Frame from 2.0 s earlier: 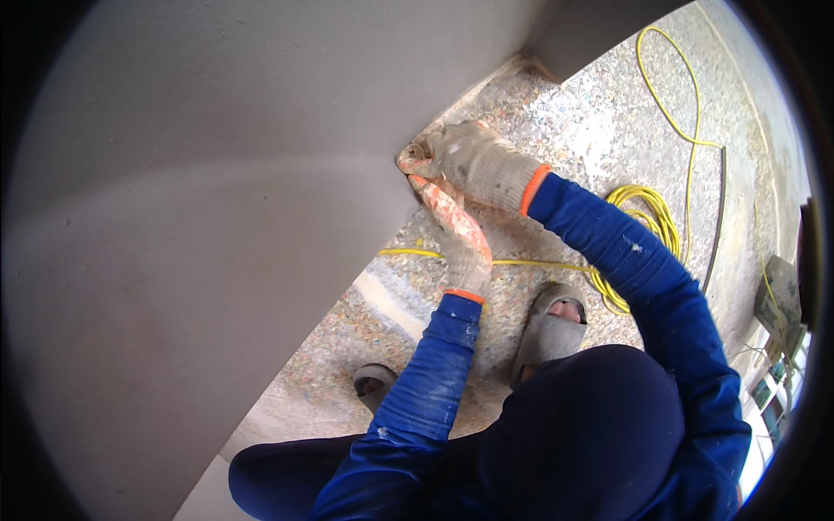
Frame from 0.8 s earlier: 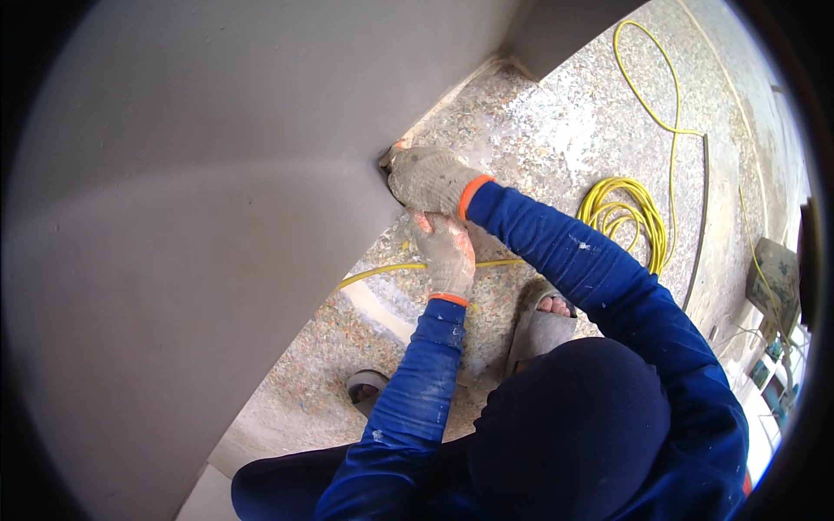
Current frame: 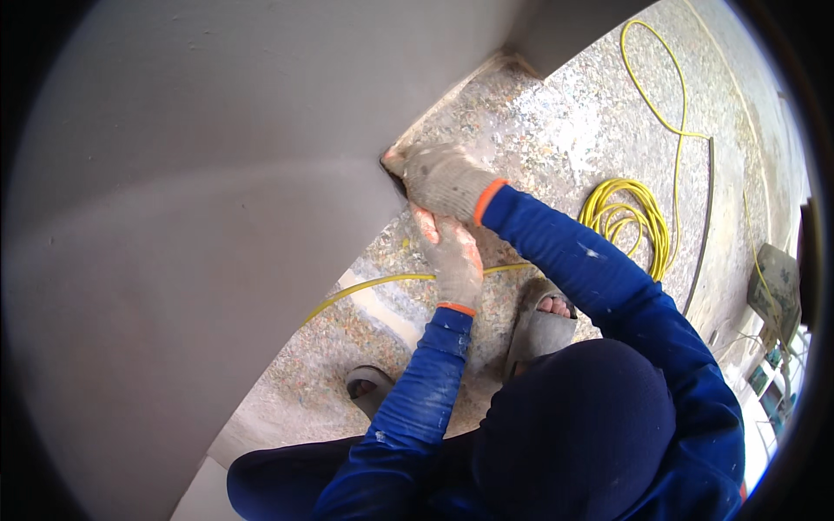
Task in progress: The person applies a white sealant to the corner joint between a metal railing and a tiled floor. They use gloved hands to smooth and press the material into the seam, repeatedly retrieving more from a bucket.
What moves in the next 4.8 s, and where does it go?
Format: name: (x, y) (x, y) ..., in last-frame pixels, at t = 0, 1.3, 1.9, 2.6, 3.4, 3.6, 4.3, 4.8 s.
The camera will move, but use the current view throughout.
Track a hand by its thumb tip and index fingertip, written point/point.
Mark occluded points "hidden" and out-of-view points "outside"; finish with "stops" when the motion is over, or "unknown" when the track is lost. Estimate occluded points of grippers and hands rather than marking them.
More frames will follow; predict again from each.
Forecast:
lump of white sealant putty: hidden (434, 224) (417, 195) (420, 219) (422, 222) (420, 218) stops
left hand: (444, 211)/(418, 195) (420, 198)/(410, 174) (426, 225)/(408, 186) (394, 233)/(390, 204) (388, 229)/(392, 203) (387, 229)/(394, 201) (380, 229)/(390, 201) (381, 227)/(390, 201)
right hand: (421, 192)/(401, 166) (435, 152)/(432, 149) (420, 174)/(408, 162) (397, 164)/(394, 151) (408, 171)/(391, 153) (412, 172)/(397, 151) (436, 161)/(405, 150) (451, 154)/(421, 143)

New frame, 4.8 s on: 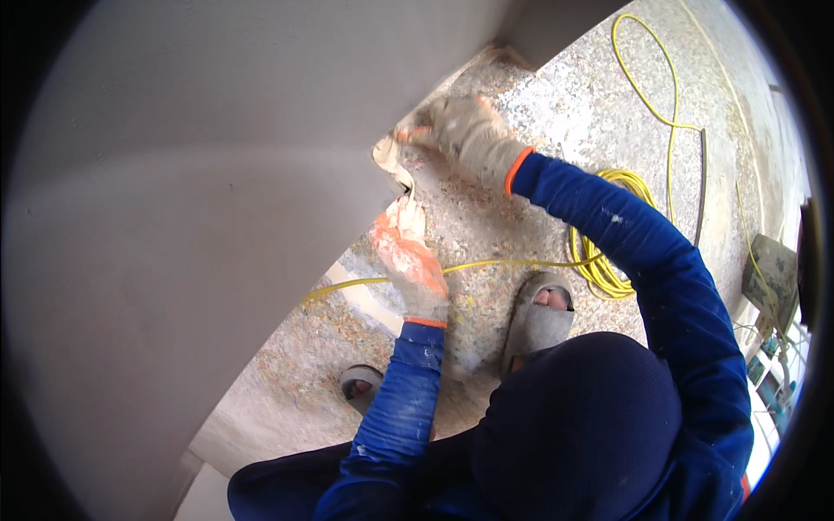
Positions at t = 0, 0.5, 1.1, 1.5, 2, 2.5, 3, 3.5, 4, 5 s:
right hand: (443, 151)/(412, 140) (441, 154)/(402, 140) (452, 130)/(417, 117) (419, 160)/(417, 137) (418, 164)/(412, 132) (402, 164)/(396, 147) (418, 163)/(411, 145) (401, 174)/(382, 153) (405, 182)/(392, 159) (398, 169)/(383, 155)

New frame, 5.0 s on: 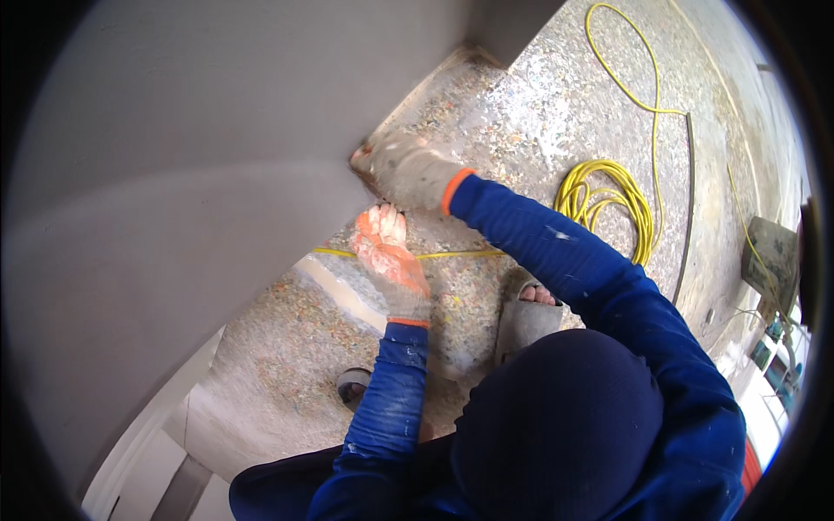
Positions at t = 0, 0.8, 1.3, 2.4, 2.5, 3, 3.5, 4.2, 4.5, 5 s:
left hand: (354, 235)/(364, 209) (351, 240)/(363, 210) (350, 237)/(362, 207) (378, 225)/(367, 204) (381, 226)/(368, 208) (407, 214)/(382, 203) (392, 196)/(376, 205) (382, 205)/(370, 201) (382, 201)/(376, 198) (384, 198)/(376, 195)
right hand: (379, 176)/(364, 163) (391, 196)/(380, 181) (395, 183)/(391, 175) (411, 204)/(398, 171) (393, 194)/(381, 155) (389, 159)/(378, 143) (439, 111)/(434, 91) (397, 195)/(398, 185) stops

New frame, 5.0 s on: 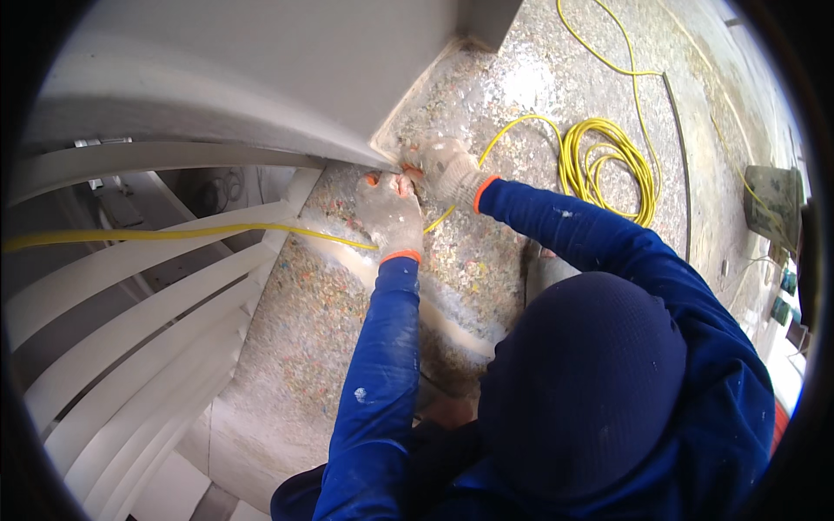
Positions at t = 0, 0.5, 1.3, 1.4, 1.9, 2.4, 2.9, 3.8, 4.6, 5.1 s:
lump of white sealant putty: hidden (371, 214) (397, 201) (392, 208) (393, 208) (385, 214) (385, 212) (377, 216) stops
left hand: (402, 177)/(393, 177) (359, 198)/(355, 198) (395, 197)/(388, 182) (390, 197)/(386, 187) (392, 194)/(388, 186) (384, 199)/(376, 192) (384, 200)/(379, 192) (374, 204)/(360, 200) (368, 207)/(357, 203) (359, 206)/(352, 202)
right hand: (410, 176)/(413, 170) (427, 192)/(410, 168) (429, 197)/(417, 188) (430, 195)/(423, 184) (428, 189)/(414, 162) (420, 204)/(414, 176) (401, 165)/(384, 151) (419, 118)/(401, 118) (445, 69)/(454, 55) (456, 66)/(466, 49)

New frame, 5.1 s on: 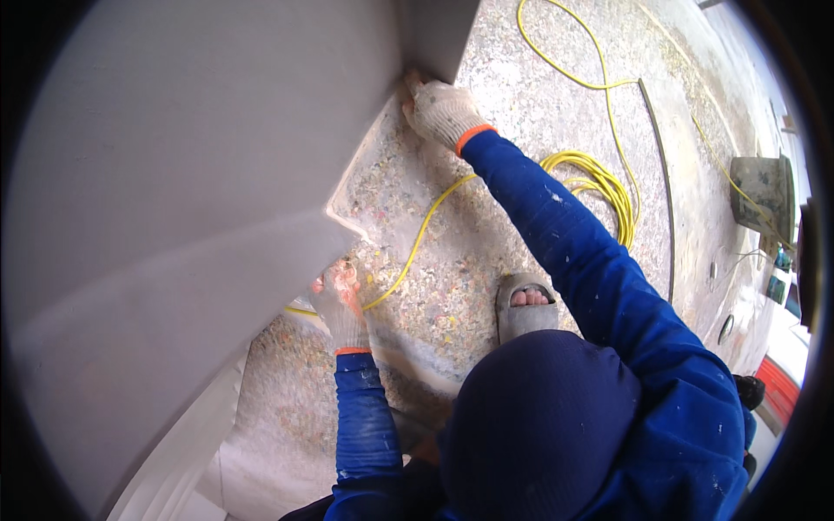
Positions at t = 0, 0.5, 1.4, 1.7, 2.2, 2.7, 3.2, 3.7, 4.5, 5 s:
lump of white sealant putty: (343, 276) (363, 273) (432, 120) (423, 111) (416, 127) (409, 143) (402, 159) (411, 219) (391, 251) (395, 250)
left hand: (325, 268)/(321, 260) (355, 261)/(367, 251) (370, 107)/(401, 96) (367, 104)/(399, 89) (372, 105)/(397, 86) (373, 103)/(397, 83) (373, 153)/(383, 138) (381, 222)/(400, 194) (360, 257)/(382, 229) (362, 257)/(384, 228)
right hand: (410, 108)/(420, 84) (424, 106)/(428, 89) (445, 109)/(439, 101) (444, 115)/(437, 103) (436, 119)/(424, 90) (437, 114)/(421, 81) (429, 120)/(420, 90) (432, 103)/(421, 86) (456, 115)/(431, 77) (439, 105)/(422, 78)

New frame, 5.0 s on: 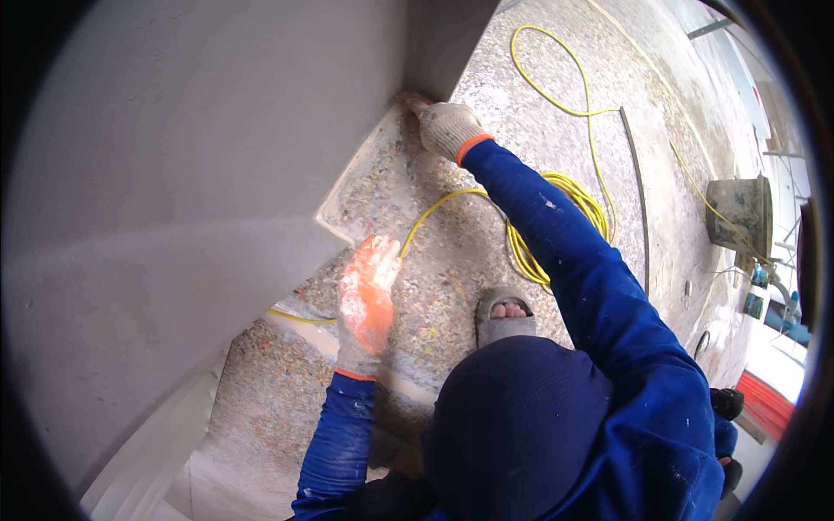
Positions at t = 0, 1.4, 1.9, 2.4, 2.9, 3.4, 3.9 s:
lump of white sealant putty: (382, 259) (380, 257) (381, 255) (379, 258) (383, 259) (377, 273) (377, 280)
left hand: (350, 264)/(371, 238) (348, 261)/(371, 235) (362, 258)/(378, 234) (371, 263)/(376, 236) (358, 264)/(376, 239) (359, 273)/(368, 251) (346, 274)/(361, 254)
right hand: (431, 124)/(416, 98) (421, 127)/(419, 113) (426, 121)/(418, 103) (413, 123)/(423, 97) (411, 140)/(418, 108) (395, 128)/(402, 102) (380, 223)/(361, 197)

